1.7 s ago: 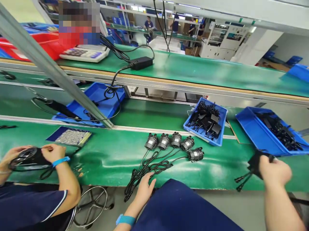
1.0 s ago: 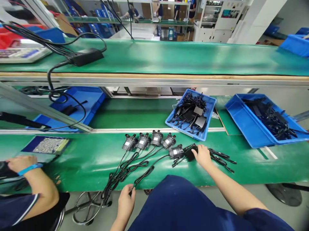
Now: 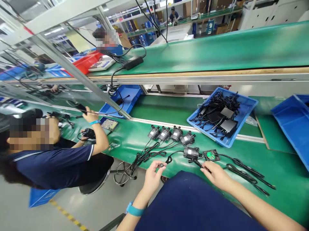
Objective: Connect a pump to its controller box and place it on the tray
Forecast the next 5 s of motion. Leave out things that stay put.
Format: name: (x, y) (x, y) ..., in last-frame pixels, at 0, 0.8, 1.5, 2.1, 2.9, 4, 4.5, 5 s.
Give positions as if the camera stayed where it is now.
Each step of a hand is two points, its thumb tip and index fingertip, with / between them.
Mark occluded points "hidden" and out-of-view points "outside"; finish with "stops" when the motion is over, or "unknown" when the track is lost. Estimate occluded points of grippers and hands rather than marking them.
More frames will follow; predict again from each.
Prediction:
left hand: (164, 167)/(163, 165) (186, 175)/(183, 174) (183, 175)/(186, 171) (184, 177)/(186, 173) (190, 179)/(189, 177) unknown
right hand: (202, 170)/(202, 172) (197, 178)/(192, 179) (193, 182)/(197, 180) (192, 177)/(195, 184) (194, 176)/(197, 181) unknown

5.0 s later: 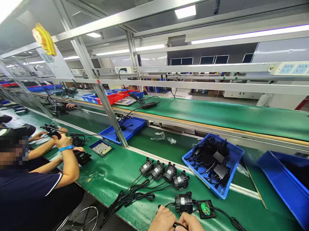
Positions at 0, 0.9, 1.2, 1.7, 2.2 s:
left hand: (178, 223)/(171, 225) (170, 218)/(171, 224) (170, 219)/(171, 225) (169, 220)/(172, 224) (165, 210)/(163, 192)
right hand: (175, 229)/(183, 229) (174, 228)/(180, 230) (175, 222)/outside (173, 225)/(183, 229) (182, 192)/(180, 204)

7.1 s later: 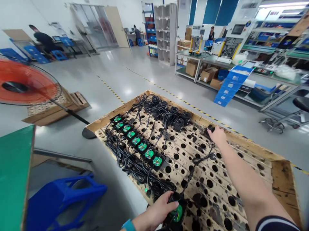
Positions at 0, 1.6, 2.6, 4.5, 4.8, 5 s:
black controller box with cables: (177, 210) (169, 167) (170, 165) (170, 166) hidden hidden
left hand: (181, 203)/(181, 198) (169, 170)/(169, 158) (168, 175)/(174, 159) unknown
right hand: (208, 130)/(215, 129) (171, 197)/(172, 197) outside/(161, 230) unknown

